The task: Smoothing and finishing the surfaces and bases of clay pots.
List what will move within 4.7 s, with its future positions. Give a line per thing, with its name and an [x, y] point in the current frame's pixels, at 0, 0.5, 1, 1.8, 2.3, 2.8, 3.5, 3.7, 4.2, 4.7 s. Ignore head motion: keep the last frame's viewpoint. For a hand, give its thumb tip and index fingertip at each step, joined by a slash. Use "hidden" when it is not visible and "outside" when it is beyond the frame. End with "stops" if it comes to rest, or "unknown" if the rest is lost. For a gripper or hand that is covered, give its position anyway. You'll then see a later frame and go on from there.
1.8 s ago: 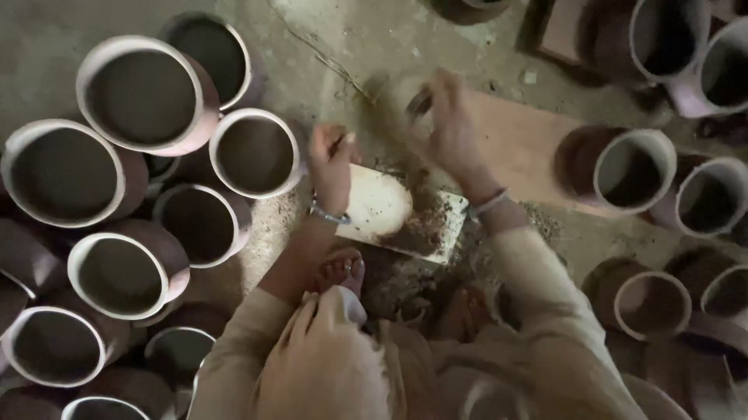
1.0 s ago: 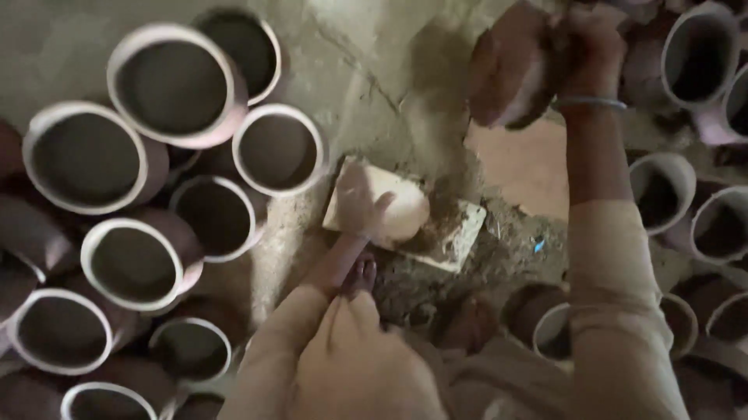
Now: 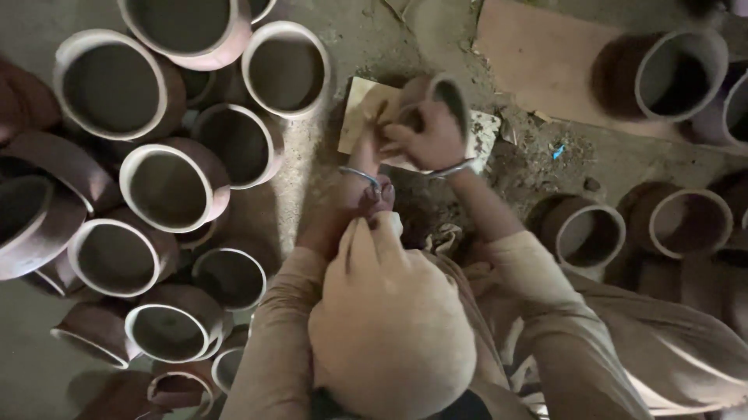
shallow clay pot: [432, 114] [400, 133] [400, 135] [407, 139] [415, 130] [418, 138] [425, 134] [413, 130] [412, 127] [402, 133]
metal ring scraper: hidden hidden [452, 135] [431, 96] [451, 177] [460, 159] [474, 129] [452, 166] hidden hidden
left hand: [378, 113]/[394, 106] [393, 166]/[376, 114] [401, 185]/[394, 180] [387, 180]/[383, 176] [416, 174]/[417, 173] [406, 181]/[408, 181] [416, 175]/[415, 176] [418, 174]/[418, 173] [384, 169]/[388, 148] [395, 165]/[397, 160]
right hand: [390, 131]/[406, 128] [407, 95]/[414, 65] [440, 144]/[453, 115] [423, 114]/[423, 93] [450, 173]/[459, 161] [453, 111]/[449, 96] [463, 136]/[469, 109] [439, 171]/[457, 152] [458, 104]/[458, 89] [369, 93]/[364, 89]

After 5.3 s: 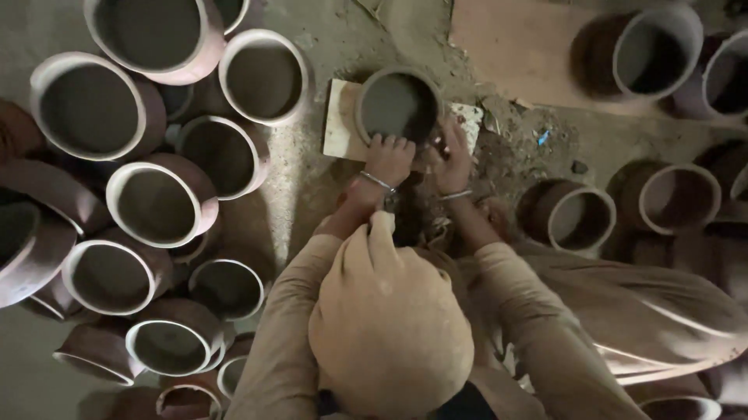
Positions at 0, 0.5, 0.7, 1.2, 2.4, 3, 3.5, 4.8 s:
shallow clay pot: [399, 108] [393, 113] [388, 119] [389, 116] [387, 116] [378, 114] [374, 117] [545, 289]
metal ring scraper: [439, 142] [441, 76] [399, 69] [391, 70] [382, 63] [422, 146] [419, 104] [622, 228]
left hand: [409, 156]/[407, 155] [373, 164]/[375, 150] [381, 166]/[379, 162] [385, 159]/[382, 157] [374, 165]/[375, 162] [385, 157]/[386, 156] [396, 155]/[390, 156] [574, 246]/[576, 248]
right hand: [430, 152]/[441, 124] [430, 86]/[438, 58] [404, 77]/[391, 58] [393, 82]/[373, 66] [380, 79]/[375, 66] [411, 147]/[426, 119] [411, 114]/[417, 89] [652, 222]/[683, 186]

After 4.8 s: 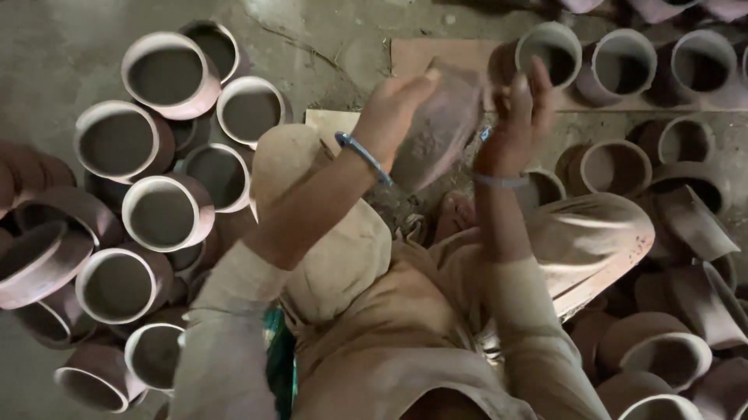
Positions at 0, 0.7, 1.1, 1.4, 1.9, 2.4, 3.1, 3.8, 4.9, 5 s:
shallow clay pot: [438, 126] [441, 124] [436, 117] [439, 151] [447, 156] [433, 148] [429, 151] [429, 151] [421, 135] [425, 133]
metal ring scraper: [497, 107] [447, 146] [446, 158] [471, 119] [497, 128] [449, 153] [451, 167] [459, 179] [418, 200] [420, 190]
left hand: [431, 77]/[445, 93] [435, 120]/[445, 134] [433, 113]/[434, 136] [439, 115]/[426, 160] [446, 142]/[442, 156] [427, 120]/[448, 133] [422, 124]/[417, 151] [411, 117]/[410, 140] [396, 99]/[405, 118] [400, 100]/[410, 114]
right hand: [505, 91]/[516, 68] [431, 160]/[451, 121] [429, 167]/[452, 132] [459, 120]/[471, 98] [494, 126]/[496, 107] [432, 167]/[451, 126] [441, 187]/[448, 142] [440, 186]/[461, 151] [417, 195]/[427, 178] [412, 188]/[429, 167]

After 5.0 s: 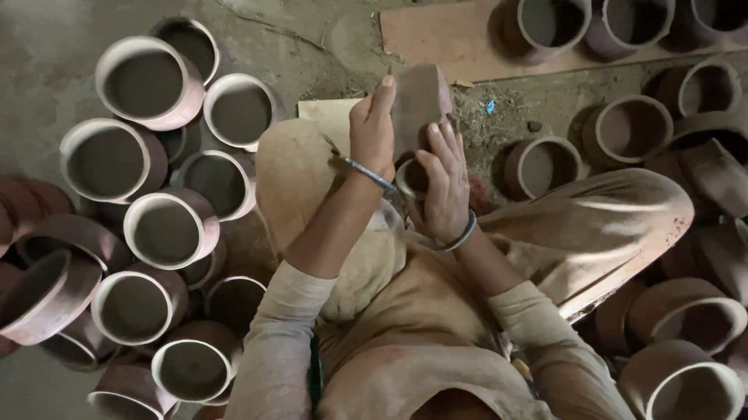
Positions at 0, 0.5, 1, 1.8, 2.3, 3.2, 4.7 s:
shallow clay pot: [418, 114] [433, 129] [406, 122] [422, 115] [436, 117] [429, 115] [448, 134]
metal ring scraper: [416, 178] [435, 179] [453, 180] [491, 126] [465, 140] [418, 165] [502, 104]
left hand: [387, 81]/[400, 95] [431, 111]/[411, 140] [375, 72]/[390, 78] [416, 100]/[425, 98] [445, 123]/[419, 134] [404, 97]/[407, 106] [455, 155]/[455, 140]
right hand: [407, 177]/[423, 153] [448, 78]/[445, 61] [445, 169]/[461, 149] [472, 129]/[509, 99] [481, 69]/[478, 55] [408, 165]/[423, 136] [492, 113]/[513, 69]

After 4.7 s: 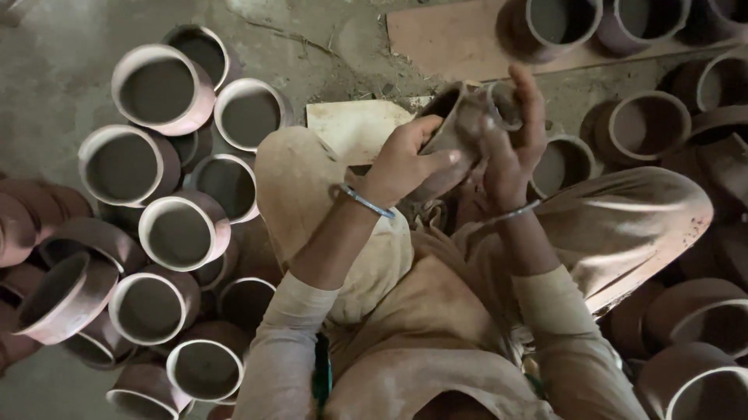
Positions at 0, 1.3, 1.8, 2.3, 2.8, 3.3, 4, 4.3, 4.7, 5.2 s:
shallow clay pot: [450, 138] [439, 118] [435, 117] [428, 101] [407, 108] [407, 103] [403, 125] [406, 115] [389, 115] [403, 114]
metal ring scraper: [504, 106] [513, 153] [468, 142] [488, 163] [424, 145] [454, 82] [457, 116] [422, 155] [422, 128] [431, 106]
left hand: [457, 158]/[457, 144] [437, 129]/[437, 113] [425, 127]/[428, 111] [414, 113]/[415, 82] [389, 95]/[413, 98] [411, 105]/[406, 127] [376, 87]/[391, 82] [386, 91]/[409, 92] [389, 89]/[400, 102] [397, 95]/[404, 103]
right hand: [494, 116]/[515, 71] [489, 171]/[517, 125] [452, 159]/[475, 104] [459, 178]/[487, 142] [411, 154]/[433, 116] [453, 61]/[449, 53] [445, 122]/[458, 91] [413, 160]/[433, 124] [411, 141]/[428, 100] [420, 125]/[441, 83]

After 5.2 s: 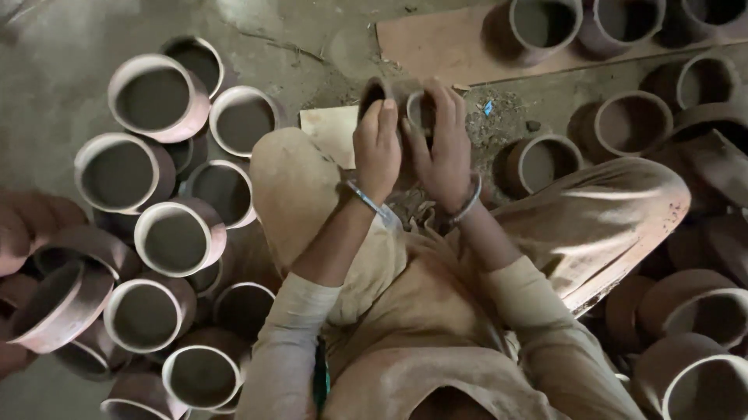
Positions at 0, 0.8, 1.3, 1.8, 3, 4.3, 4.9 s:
shallow clay pot: [395, 120] [395, 117] [427, 125] [417, 115] [406, 101] [387, 112] [395, 101]
metal ring scraper: [422, 112] [398, 170] [437, 138] [473, 107] [442, 98] [405, 100] [424, 170]
left hand: [388, 102]/[395, 110] [368, 94]/[388, 96] [436, 138]/[415, 145] [378, 95]/[390, 92] [351, 95]/[367, 84] [343, 102]/[361, 92] [330, 93]/[351, 81]
right hand: [412, 131]/[431, 89] [401, 175]/[412, 139] [470, 90]/[464, 89] [486, 88]/[476, 88] [420, 123]/[449, 70] [400, 107]/[412, 60] [425, 164]/[425, 129]

